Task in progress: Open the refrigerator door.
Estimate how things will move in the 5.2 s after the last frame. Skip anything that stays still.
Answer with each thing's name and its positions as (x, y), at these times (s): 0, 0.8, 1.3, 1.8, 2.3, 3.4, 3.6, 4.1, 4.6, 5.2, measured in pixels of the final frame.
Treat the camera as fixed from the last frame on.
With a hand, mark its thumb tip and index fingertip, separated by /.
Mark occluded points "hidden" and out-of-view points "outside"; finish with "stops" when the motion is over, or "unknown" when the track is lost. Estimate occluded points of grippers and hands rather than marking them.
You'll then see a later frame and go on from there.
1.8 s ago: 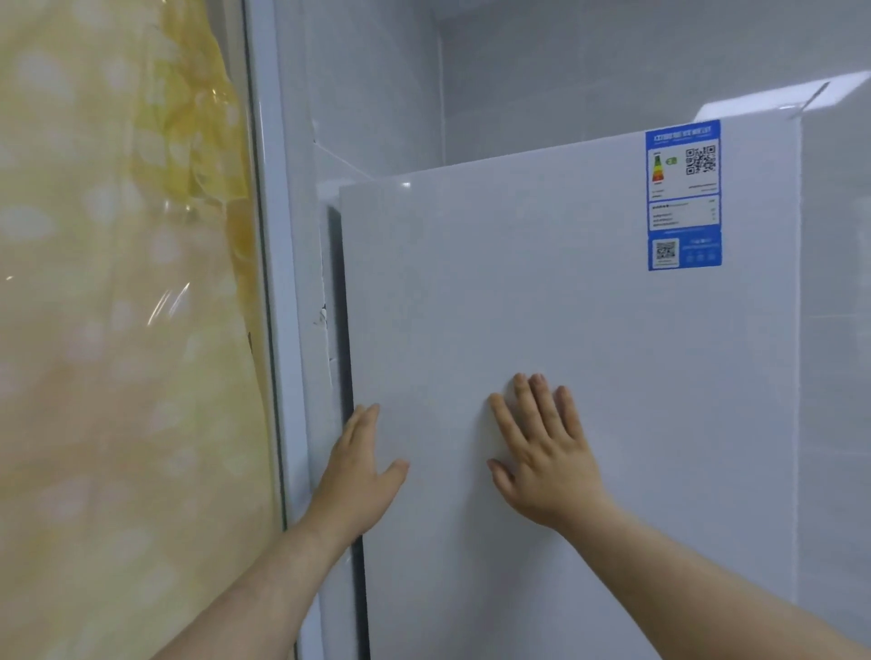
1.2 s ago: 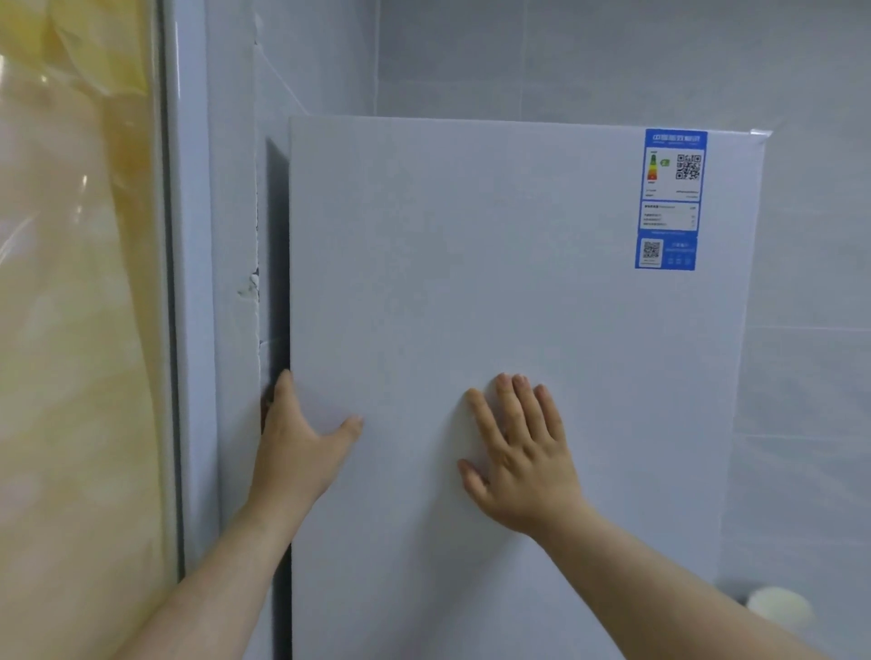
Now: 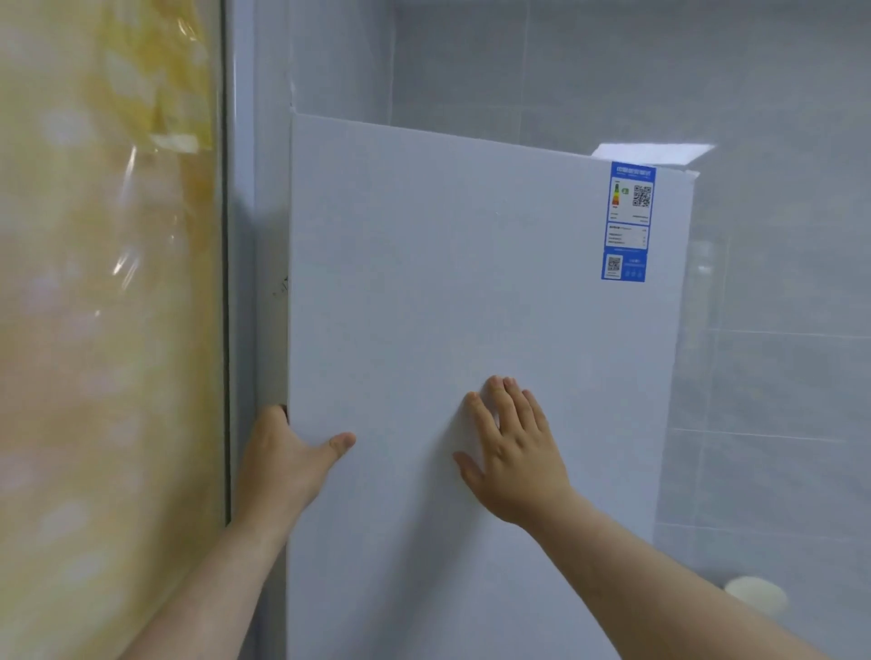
white refrigerator door: (483, 435) (553, 517) (699, 605) outside outside outside outside outside outside outside
left hand: (349, 433)/(299, 420) (377, 603)/(360, 508) outside/(589, 585) outside outside outside outside outside outside outside
right hand: (462, 456)/(479, 401) (532, 476)/(538, 366) (854, 581)/(785, 370) outside unknown

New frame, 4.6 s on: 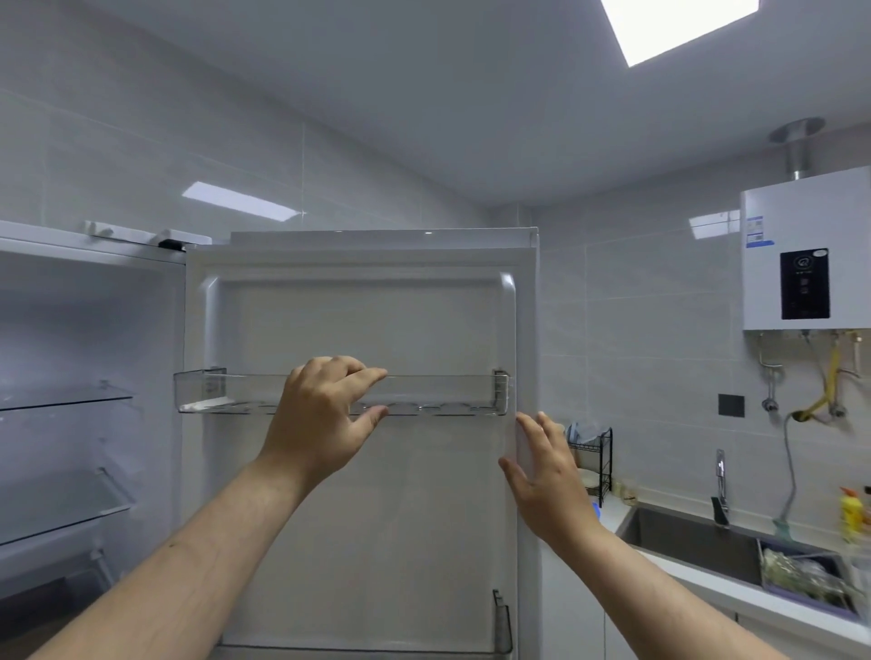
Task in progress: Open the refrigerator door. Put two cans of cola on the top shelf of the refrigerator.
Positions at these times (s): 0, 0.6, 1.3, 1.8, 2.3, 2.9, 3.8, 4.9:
left hand: (383, 408)/(377, 378) (456, 420)/(448, 376) (781, 562)/(770, 524) outside outside unknown
right hand: (503, 457)/(517, 411) (580, 488)/(566, 453) outside outside unknown

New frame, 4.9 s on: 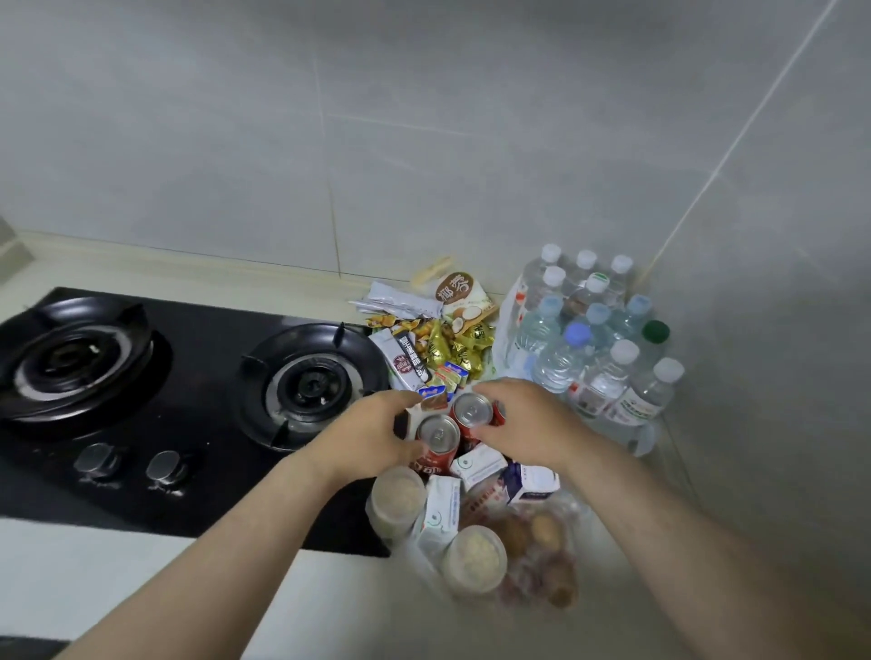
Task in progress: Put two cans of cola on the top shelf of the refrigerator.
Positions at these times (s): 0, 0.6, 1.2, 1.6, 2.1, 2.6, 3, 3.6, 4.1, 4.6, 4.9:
red cola can: (435, 446) (436, 444) (437, 441) (440, 391) (358, 356) (23, 518) hidden hidden hidden hidden hidden
red cola can: (471, 420) (472, 419) (475, 414) (487, 362) (462, 317) (203, 420) hidden hidden hidden hidden hidden
left hand: (424, 448)/(422, 404) (440, 466)/(436, 416) (444, 461)/(442, 415) (448, 389)/(430, 352) (353, 308)/(328, 281) outside unknown
right hand: (475, 426)/(477, 405) (470, 438)/(456, 391) (472, 434)/(462, 401) (483, 366)/(479, 319) (464, 280)/(443, 238) (173, 350)/(120, 287) unknown

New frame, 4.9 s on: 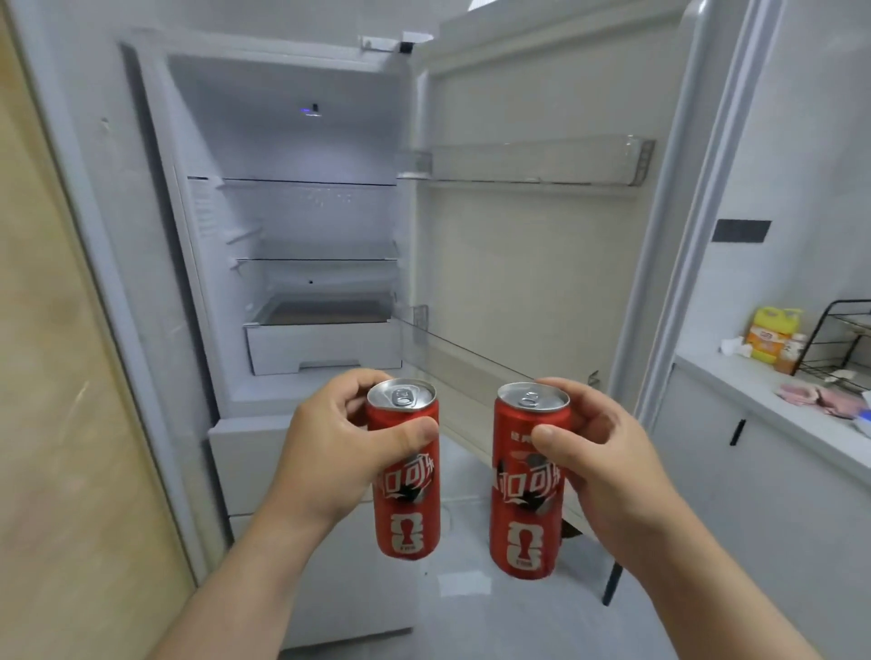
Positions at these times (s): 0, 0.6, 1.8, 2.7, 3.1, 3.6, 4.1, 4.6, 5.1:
red cola can: (404, 469) (257, 332) (245, 189) (259, 141) (258, 143) (259, 145) (258, 146) (257, 147) (272, 149)
red cola can: (528, 479) (337, 347) (303, 196) (293, 147) (290, 147) (287, 148) (285, 147) (285, 148) (297, 150)
left hand: (433, 432)/(406, 394) (276, 303)/(258, 283) (251, 152)/(239, 149) (268, 105)/(253, 106) (266, 107)/(257, 112) (266, 105)/(257, 111) (266, 142)/(256, 128) (263, 143)/(254, 132) (280, 146)/(273, 139)
right hand: (537, 446)/(528, 389) (334, 327)/(349, 297) (299, 171)/(308, 157) (290, 120)/(287, 112) (283, 118)/(289, 109) (279, 121)/(292, 114) (280, 130)/(287, 122) (277, 138)/(284, 129) (288, 142)/(298, 134)

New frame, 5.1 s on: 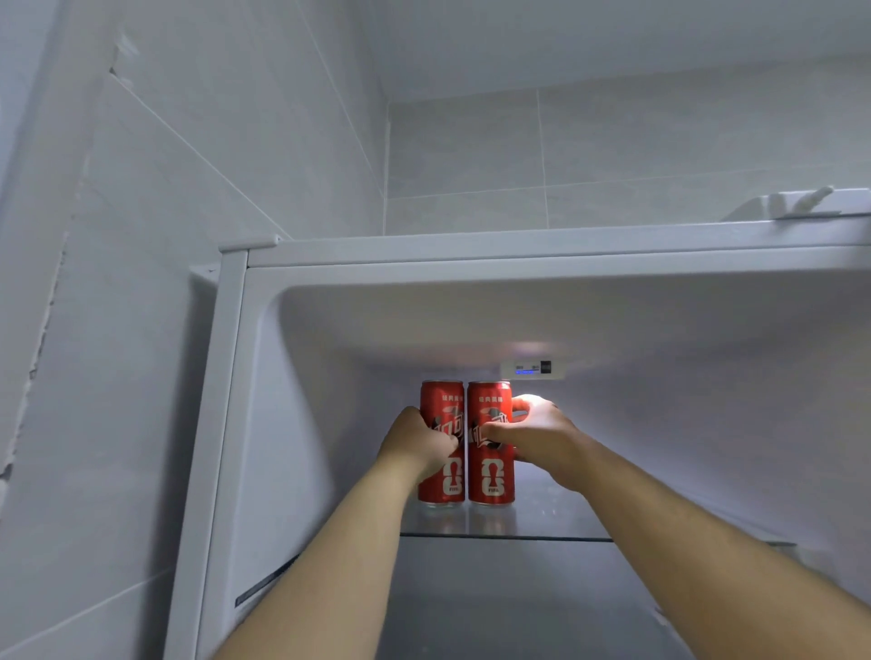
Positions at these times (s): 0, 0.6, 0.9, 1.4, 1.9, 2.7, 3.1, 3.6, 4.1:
left hand: (460, 439)/(446, 425) (468, 436)/(448, 423) (463, 438)/(445, 425) (457, 437)/(442, 425) (456, 449)/(441, 431) (460, 460)/(444, 440) (458, 458)/(444, 438) (461, 457)/(445, 439) (459, 463)/(436, 447)
right hand: (478, 430)/(492, 413) (486, 432)/(505, 413) (489, 438)/(504, 417) (488, 444)/(502, 418) (483, 438)/(496, 422) (487, 453)/(501, 427) (488, 450)/(503, 429) (488, 449)/(505, 443) (503, 432)/(517, 446)

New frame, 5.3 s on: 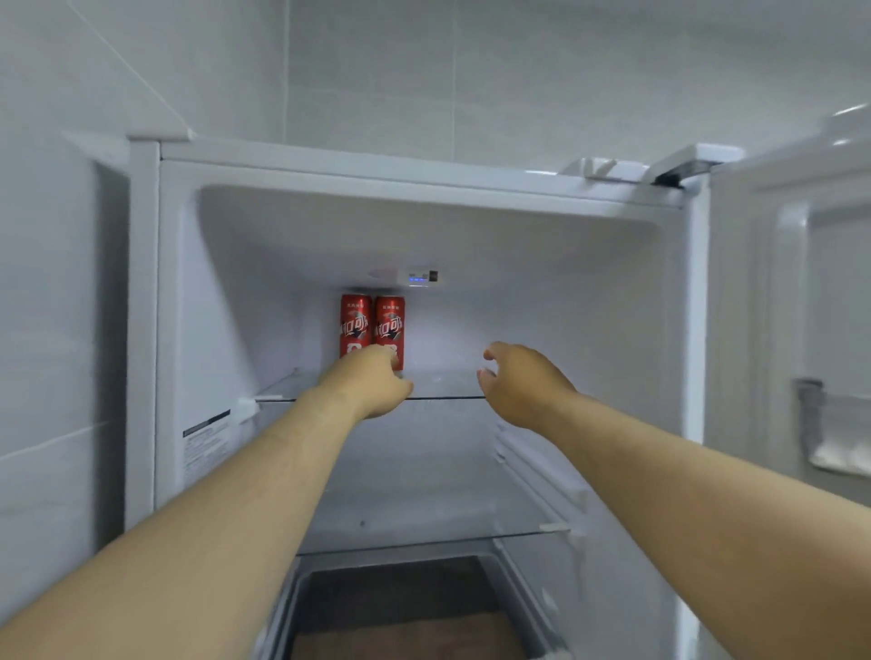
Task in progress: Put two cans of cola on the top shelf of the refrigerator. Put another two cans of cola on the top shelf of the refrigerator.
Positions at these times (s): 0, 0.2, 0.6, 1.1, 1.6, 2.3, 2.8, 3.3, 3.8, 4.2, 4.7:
left hand: (409, 382)/(398, 375) (417, 398)/(399, 389) (464, 450)/(433, 403) (576, 633)/(547, 542) outside unknown
right hand: (485, 365)/(488, 353) (511, 385)/(509, 362) (561, 475)/(539, 423) outside/(673, 608) outside unknown

